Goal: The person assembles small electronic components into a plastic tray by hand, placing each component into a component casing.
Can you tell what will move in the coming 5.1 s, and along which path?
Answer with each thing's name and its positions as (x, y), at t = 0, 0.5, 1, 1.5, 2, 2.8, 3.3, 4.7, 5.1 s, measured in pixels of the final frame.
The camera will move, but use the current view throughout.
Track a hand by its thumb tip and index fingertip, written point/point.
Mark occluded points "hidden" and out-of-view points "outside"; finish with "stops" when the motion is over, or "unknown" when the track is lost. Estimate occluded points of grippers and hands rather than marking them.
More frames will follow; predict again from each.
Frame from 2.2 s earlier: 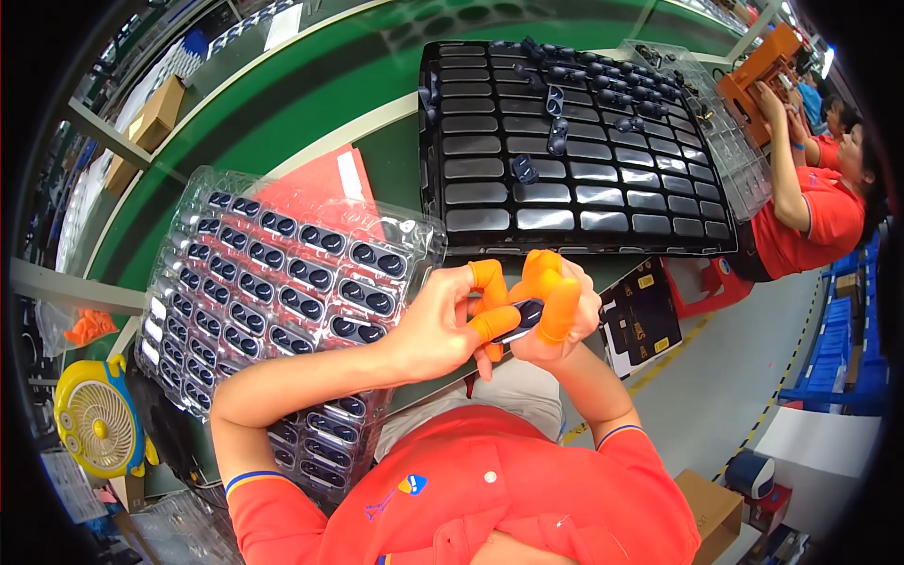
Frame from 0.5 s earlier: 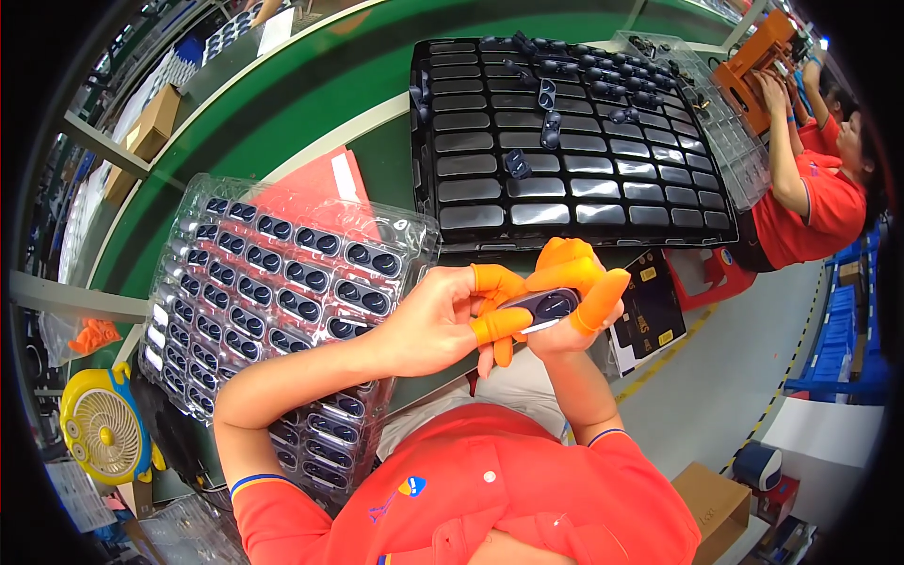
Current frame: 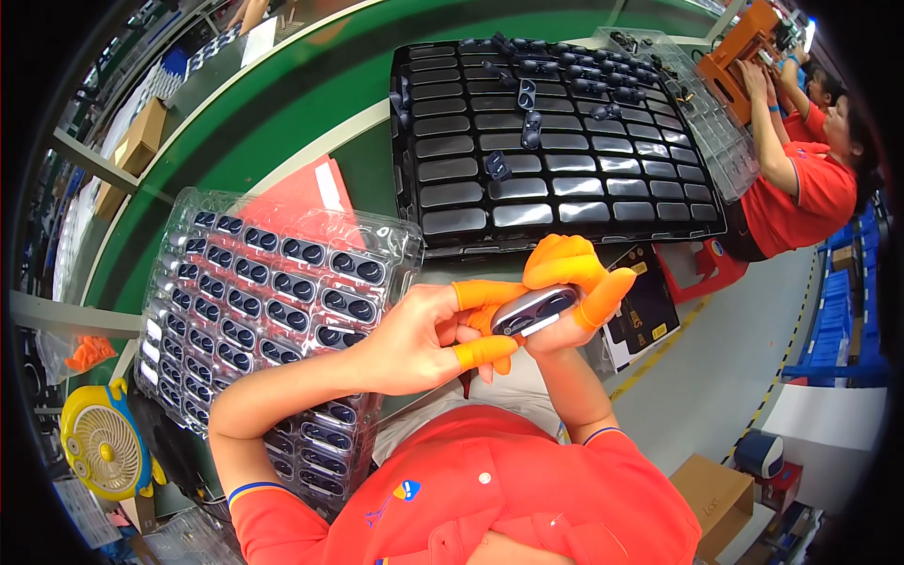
oval earbud casing with dark insert: (535, 309) (540, 302) (524, 302) (527, 320) (527, 309) (520, 314) (505, 274) (521, 297) (514, 313)
left hand: (505, 351)/(526, 297) (501, 341)/(522, 285) (505, 301)/(527, 293) (501, 318)/(504, 335) (496, 308)/(499, 312) (502, 309)/(502, 306) (490, 285)/(492, 280) (507, 317)/(513, 308) (502, 335)/(497, 323)
right hand: (603, 282)/(537, 276) (584, 275)/(552, 252) (552, 267)/(528, 273) (546, 299)/(518, 296) (582, 286)/(525, 289) (548, 294)/(525, 292) (515, 285)/(501, 251) (574, 252)/(520, 273) (542, 284)/(511, 287)

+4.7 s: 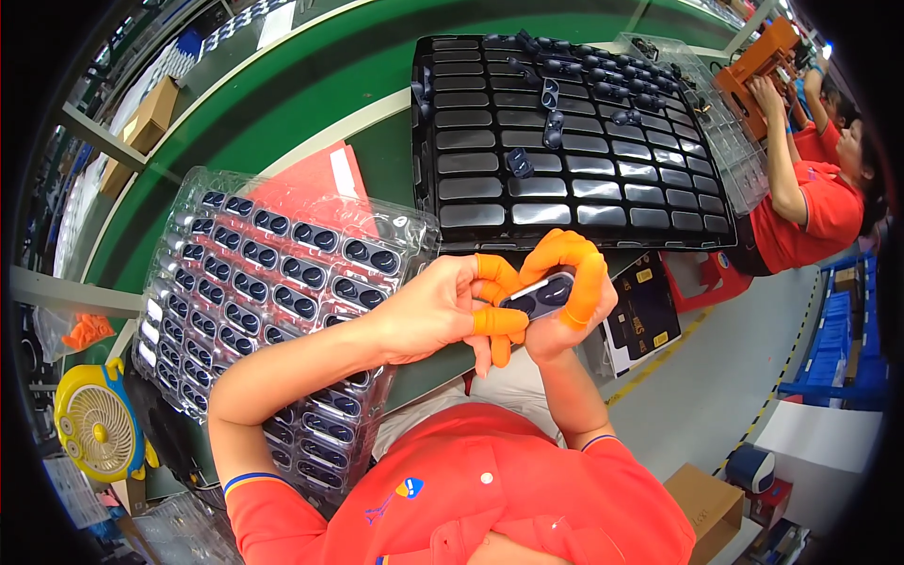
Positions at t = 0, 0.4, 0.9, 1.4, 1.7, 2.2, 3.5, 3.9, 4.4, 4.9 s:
oval earbud casing with dark insert: (540, 297) (530, 312) (559, 303) (552, 311) (542, 317) (522, 267) (509, 268) (501, 279) (543, 279) (554, 277)
left hand: (525, 316)/(529, 307) (517, 334)/(512, 321) (519, 337)/(542, 308) (520, 320)/(541, 303) (517, 321)/(530, 313) (500, 290)/(509, 269) (511, 285)/(516, 274) (505, 289)/(511, 268) (510, 300)/(540, 258) (504, 289)/(518, 256)
right hand: (596, 255)/(540, 273) (562, 285)/(529, 286) (613, 268)/(569, 257) (594, 290)/(566, 278) (596, 303)/(543, 298) (572, 267)/(535, 249) (532, 257)/(530, 238) (534, 267)/(534, 252) (574, 261)/(572, 244) (598, 261)/(553, 232)

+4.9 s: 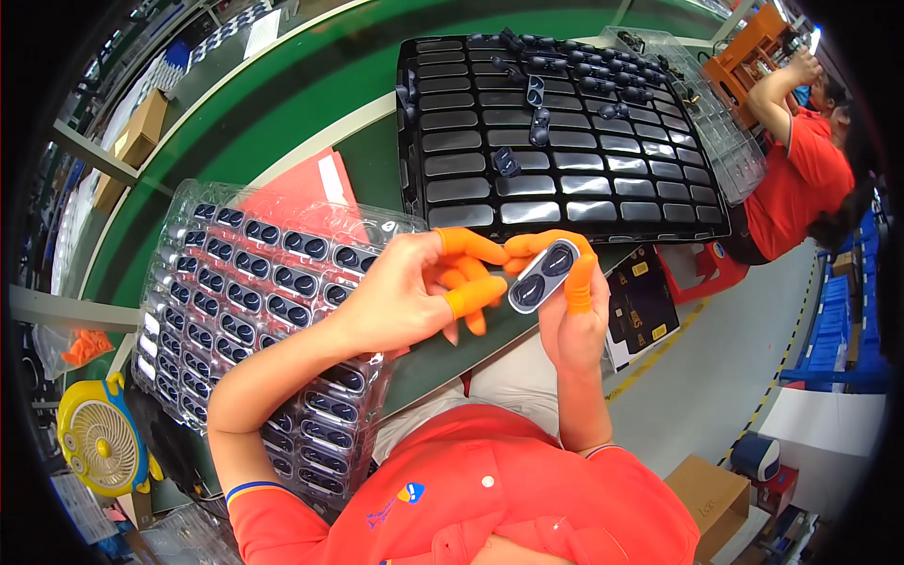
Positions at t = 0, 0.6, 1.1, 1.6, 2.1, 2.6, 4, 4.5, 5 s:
oval earbud casing with dark insert: (544, 275) (518, 307) (500, 311) (523, 293) (509, 283) hidden (184, 207) stops
silver oval casing: hidden hidden hidden hidden hidden hidden (160, 194) (179, 187) (174, 173)
dark blue plastic insert: (506, 162) (506, 162) (506, 162) (506, 162) (506, 162) hidden (543, 219) (547, 219) (525, 213)
left hand: (494, 289)/(507, 255) (486, 304)/(515, 268) (479, 307)/(494, 281) (501, 296)/(513, 262) (491, 271)/(500, 250) (191, 190)/(209, 170) (170, 205)/(164, 189) (177, 185)/(172, 183) (185, 169)/(189, 167)
right hand: (587, 257)/(541, 229) (548, 272)/(506, 288) (510, 285)/(500, 279) (572, 237)/(506, 250) (541, 251)/(506, 219) (506, 183)/(492, 150) (554, 191)/(536, 185) (547, 203)/(528, 188) (504, 217)/(497, 199)

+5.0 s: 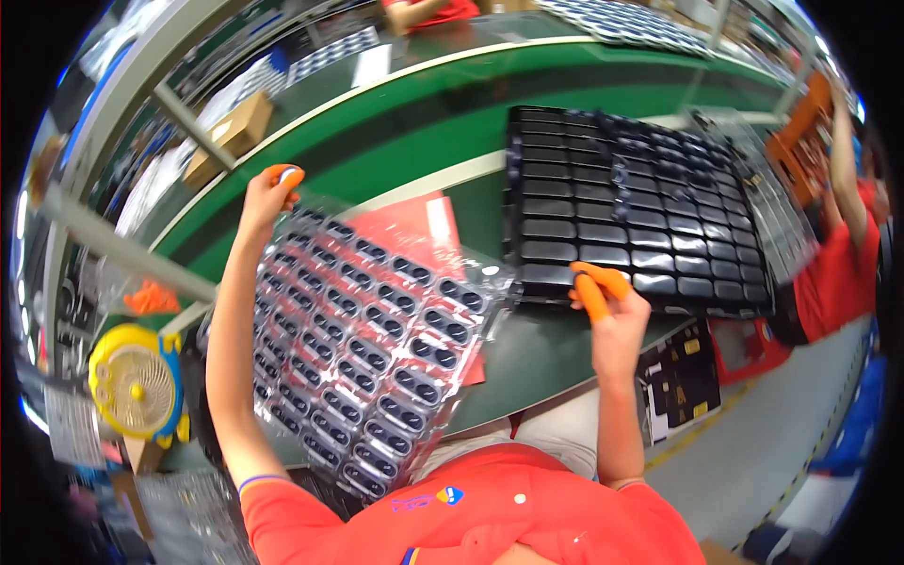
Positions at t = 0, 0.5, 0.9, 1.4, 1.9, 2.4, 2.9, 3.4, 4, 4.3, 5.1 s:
silver oval casing: (288, 175) (543, 277) (556, 292) (561, 301) (580, 322) (559, 312) (565, 316) (567, 322) (567, 317) (572, 318) (561, 317)
dark blue plastic insert: (602, 278) (582, 271) (576, 279) (578, 289) (589, 295) (581, 299) (564, 310) stops
left hand: (301, 176)/(303, 175) (534, 291)/(552, 259) (547, 304)/(562, 273) (549, 311)/(565, 277) (550, 328)/(569, 290) (551, 329)/(570, 279) (546, 328)/(570, 288) (551, 331)/(572, 295) (548, 326)/(572, 289) (552, 331)/(573, 293) (547, 326)/(551, 306)
right hand: (585, 280)/(582, 263) (584, 280)/(583, 257) (585, 292)/(591, 269) (590, 305)/(598, 282) (590, 307)/(605, 289) (588, 314)/(606, 296) (581, 320)/(591, 299) (588, 327)/(591, 307) (591, 322)/(590, 302) (590, 318)/(597, 296) (568, 321)/(577, 299)

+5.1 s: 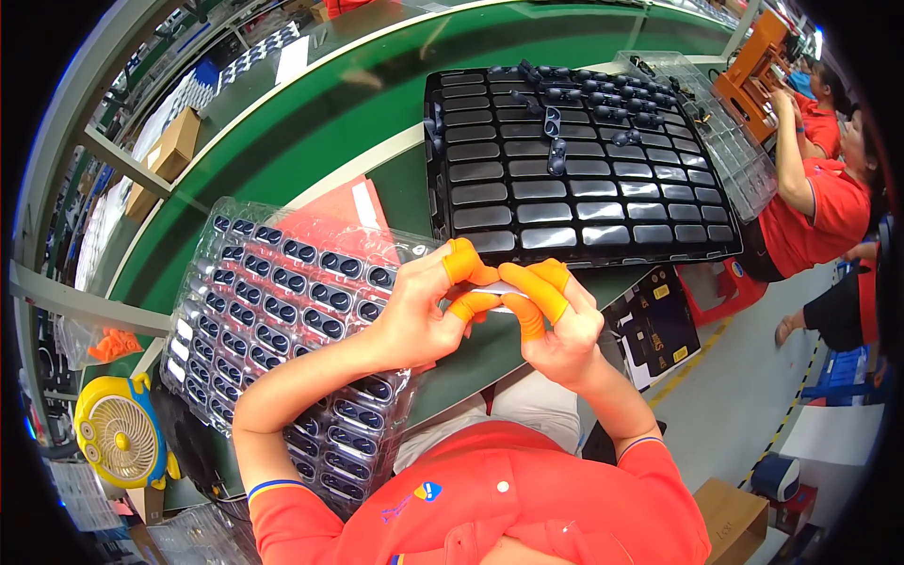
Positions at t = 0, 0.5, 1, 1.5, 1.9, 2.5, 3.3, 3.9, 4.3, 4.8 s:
silver oval casing: (499, 288) (503, 285) (520, 278) (504, 289) (516, 291) (506, 321) (278, 267) (209, 249) (205, 249) (199, 250)
dark blue plastic insert: (506, 281) (503, 280) (520, 276) (504, 286) (516, 291) (507, 324) (277, 268) (209, 249) (205, 249) (199, 250)
left hand: (487, 301)/(488, 278) (489, 283)/(505, 267) (498, 291)/(525, 254) (490, 285)/(507, 268) (494, 275)/(505, 273) (493, 309)/(511, 284) (359, 261)/(373, 216) (206, 251)/(217, 224) (210, 278)/(216, 258) (226, 235)/(219, 188)
right hand: (508, 292)/(511, 267) (525, 276)/(525, 254) (542, 267)/(544, 246) (524, 285)/(528, 266) (507, 299)/(520, 262) (516, 296)/(499, 311) (513, 267)/(513, 219) (536, 247)/(525, 233) (573, 215)/(569, 201) (558, 159)/(573, 142)

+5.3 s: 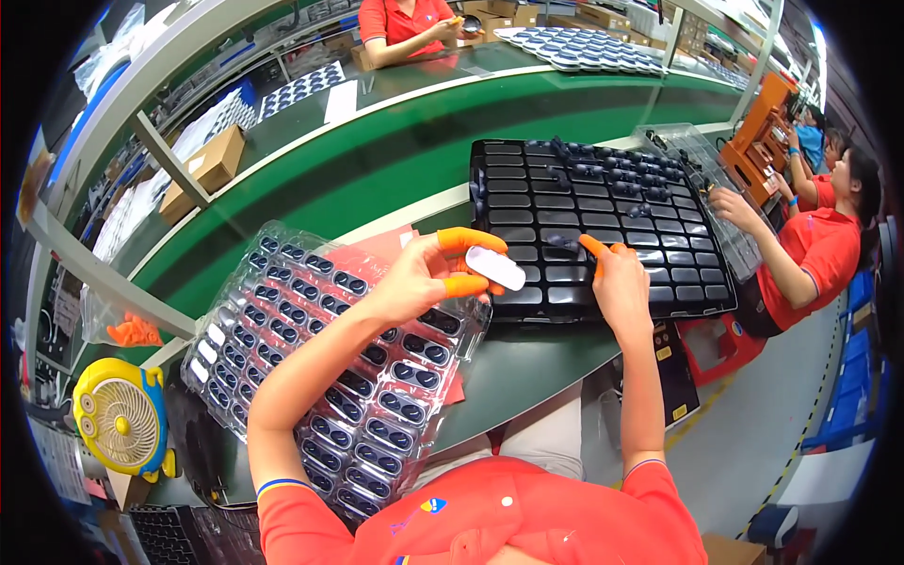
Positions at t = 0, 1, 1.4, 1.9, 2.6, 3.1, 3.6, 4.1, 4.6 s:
silver oval casing: (494, 268) (501, 284) (502, 291) (509, 298) (504, 300) (512, 306) (519, 301) stops
dark blue plastic insert: (563, 212) (519, 269) (505, 285) (509, 293) (505, 293) (510, 299) (515, 306) (515, 299) (520, 300)
dark blue plastic insert: (565, 244) (552, 255) (544, 261) stops
left hand: (482, 282)/(499, 248) (496, 298)/(503, 253) (499, 307)/(506, 256) (500, 317)/(509, 270) (498, 310)/(504, 271) (492, 314)/(506, 282) (494, 306)/(518, 288) (491, 302)/(511, 280) (499, 306)/(514, 284)
right hand: (602, 259)/(598, 244) (525, 281)/(532, 253) (519, 291)/(523, 269) (523, 302)/(525, 278) (515, 302)/(526, 267) (512, 307)/(517, 278) (529, 300)/(531, 275) (529, 298)/(532, 277) (537, 296)/(534, 277)

